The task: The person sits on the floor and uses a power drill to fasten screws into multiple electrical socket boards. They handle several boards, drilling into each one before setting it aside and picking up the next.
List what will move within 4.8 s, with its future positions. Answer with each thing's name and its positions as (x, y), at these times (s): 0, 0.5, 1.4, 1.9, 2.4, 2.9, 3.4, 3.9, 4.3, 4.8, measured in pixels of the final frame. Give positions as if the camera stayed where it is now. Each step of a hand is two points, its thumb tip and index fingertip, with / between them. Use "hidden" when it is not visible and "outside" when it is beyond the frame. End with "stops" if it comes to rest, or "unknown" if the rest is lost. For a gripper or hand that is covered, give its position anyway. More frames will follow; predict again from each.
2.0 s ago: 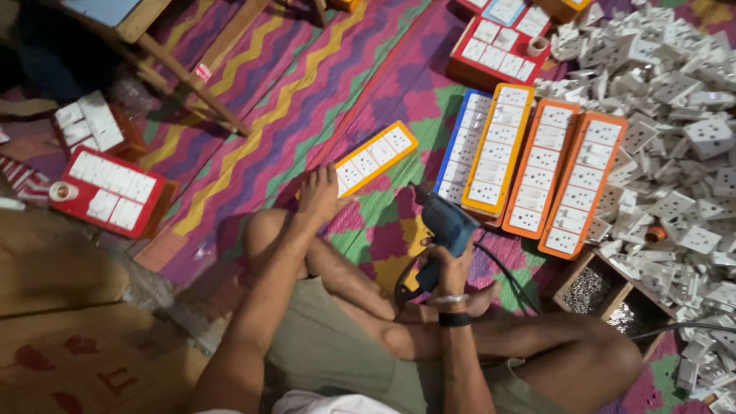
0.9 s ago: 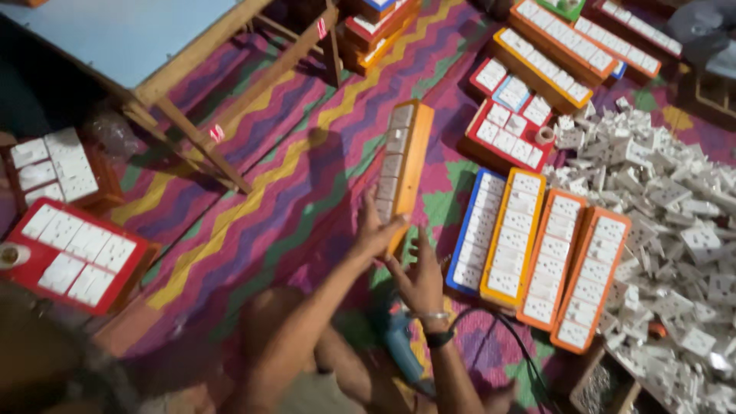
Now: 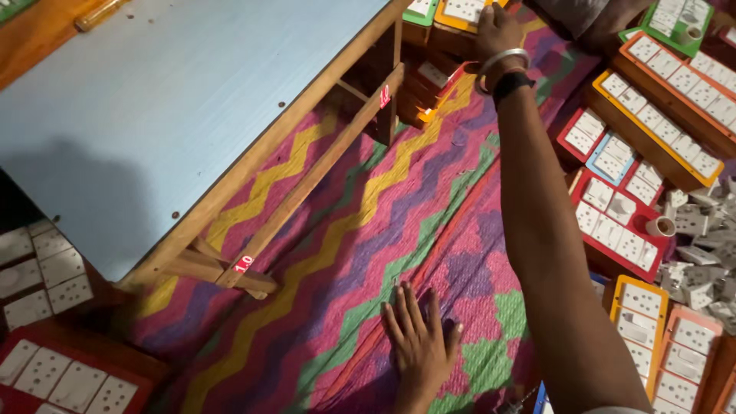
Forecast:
yellow socket board: (462, 10) hidden hidden hidden outside outside outside stops
left hand: (459, 321)/(428, 287) (467, 319)/(437, 285) (476, 314)/(444, 283) (475, 314)/(443, 282) (476, 322)/(445, 287) (480, 321)/(446, 287) (476, 320)/(443, 286) (450, 300)/(445, 298) (469, 328)/(443, 302) (468, 359)/(446, 315)
right hand: outside (432, 44)/(461, 8) (405, 36)/(413, 29) unknown

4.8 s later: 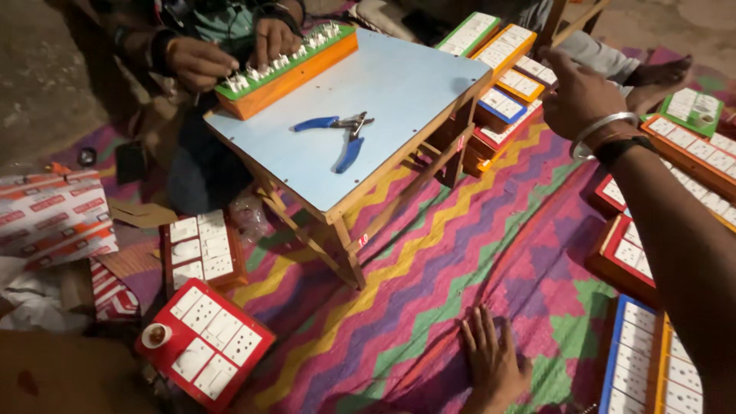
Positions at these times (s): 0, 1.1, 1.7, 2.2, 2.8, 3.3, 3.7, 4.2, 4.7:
blue power drill: hidden outside outside outside outside outside (582, 408) stops
yellow socket faceplate: (683, 374) (683, 374) outside (495, 358) (493, 348) (489, 361) (501, 375) (499, 375) (494, 373)
long wooden base box: hidden hidden hidden hidden (518, 394) (531, 403) stops
left hand: (527, 360)/(503, 317) (492, 358)/(481, 332) (632, 406)/(596, 348) (450, 359)/(454, 306) (466, 338)/(460, 300) (476, 333)/(465, 305) (497, 323)/(499, 307) (496, 325)/(498, 310) (490, 325)/(496, 310)
right hand: (550, 100)/(543, 57) outside outside outside outside outside outside stops

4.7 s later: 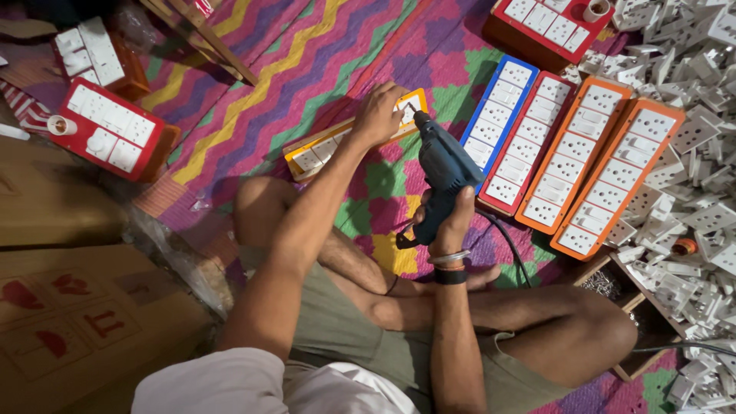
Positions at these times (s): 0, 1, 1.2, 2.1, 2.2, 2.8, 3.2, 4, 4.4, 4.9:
blue power drill: (445, 164) (434, 171) (431, 168) (425, 171) (423, 172) (404, 175) (400, 173) (381, 178) (364, 186) (356, 188)
yellow socket faceplate: (357, 135) (359, 135) (359, 133) (364, 131) (364, 131) (360, 125) (357, 126) (360, 120) stops
left hand: (399, 111)/(406, 94) (392, 118)/(392, 102) (390, 118)/(391, 102) (383, 127)/(385, 106) (379, 127)/(384, 103) (366, 125)/(365, 109) (361, 126)/(362, 112) (347, 134)/(348, 115) (332, 141)/(330, 117) (329, 143)/(328, 124)
right hand: (473, 189)/(437, 182) (464, 194)/(430, 182) (458, 194)/(432, 179) (449, 196)/(426, 183) (449, 197)/(427, 183) (427, 199)/(412, 181) (420, 194)/(410, 179) (397, 199)/(399, 174) (380, 214)/(385, 177) (366, 214)/(376, 178)

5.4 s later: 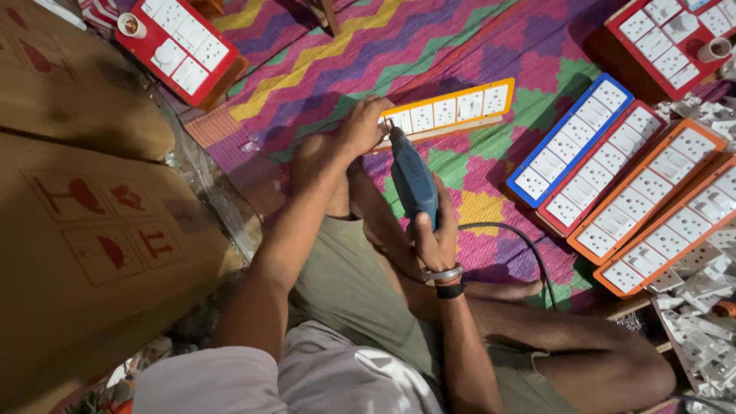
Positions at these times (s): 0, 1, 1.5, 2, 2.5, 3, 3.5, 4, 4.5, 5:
blue power drill: (413, 181) (398, 182) (412, 185) (509, 206) (515, 214) (515, 207) (522, 210) (522, 205) (519, 202) (515, 200)
yellow socket faceplate: (437, 114) (435, 112) (430, 113) (427, 118) (445, 91) (425, 130) (422, 135) (422, 140) stops
left hand: (388, 125)/(392, 109) (366, 122)/(372, 111) (373, 129)/(373, 110) (498, 94)/(513, 76) (390, 88)/(388, 58) (385, 139)/(371, 113) (450, 143)/(463, 111) (464, 142)/(472, 121) stops
right hand: (420, 215)/(434, 176) (404, 211)/(420, 172) (424, 215)/(436, 176) (513, 223)/(523, 205) (527, 229)/(520, 211) (533, 229)/(515, 210) (545, 242)/(506, 219) (548, 238)/(508, 213) (546, 235)/(503, 208) (541, 230)/(497, 212)

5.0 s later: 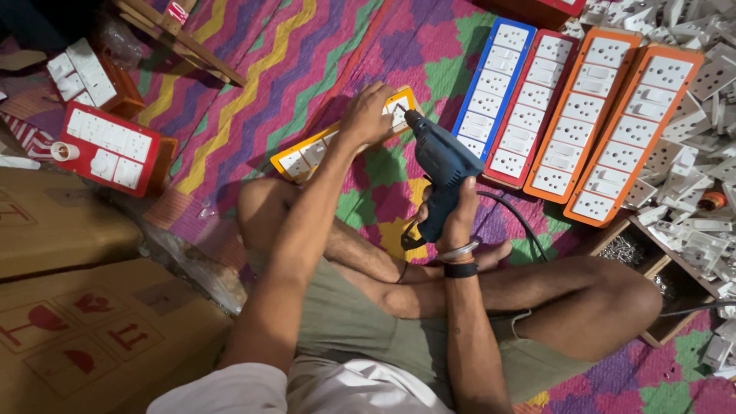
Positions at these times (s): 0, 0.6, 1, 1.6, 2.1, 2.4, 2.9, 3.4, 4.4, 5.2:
blue power drill: (444, 159) (435, 166) (433, 167) (424, 167) (419, 164) (419, 165) (420, 164) (414, 170) (401, 176) (402, 171)
left hand: (388, 115)/(392, 94) (384, 120)/(384, 99) (381, 120)/(380, 102) (379, 120)/(378, 102) (370, 122)/(371, 102) (369, 122)/(369, 103) (370, 123)/(369, 103) (369, 124)/(370, 106) (355, 126)/(355, 108) (354, 127)/(353, 110)
right hand: (476, 179)/(436, 176) (469, 188)/(427, 182) (467, 186)/(427, 178) (456, 183)/(423, 177) (451, 186)/(417, 180) (453, 186)/(416, 180) (453, 187)/(416, 180) (438, 190)/(419, 179) (427, 197)/(408, 178) (432, 194)/(406, 182)

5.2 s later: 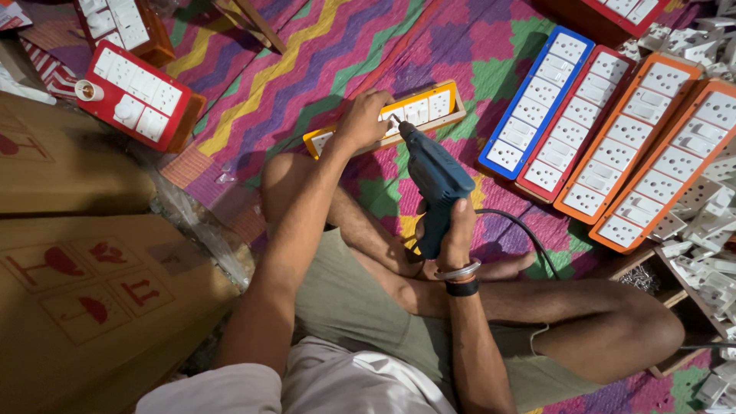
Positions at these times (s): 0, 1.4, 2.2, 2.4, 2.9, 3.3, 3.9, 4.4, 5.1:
blue power drill: (436, 173) (432, 172) (415, 178) (412, 173) (407, 172) (393, 181) (384, 177) (377, 180) (369, 183)
left hand: (389, 122)/(390, 104) (386, 120)/(387, 106) (372, 125)/(370, 100) (369, 127)/(366, 105) (366, 122)/(366, 106) (343, 133)/(353, 110) (347, 132)/(347, 112) (339, 131)/(342, 113) (336, 132)/(337, 115)
right hand: (466, 199)/(437, 185) (455, 198)/(437, 183) (438, 202)/(425, 182) (434, 198)/(422, 180) (424, 198)/(424, 169) (410, 212)/(415, 170) (402, 208)/(408, 166) (389, 213)/(400, 167) (378, 217)/(393, 170)

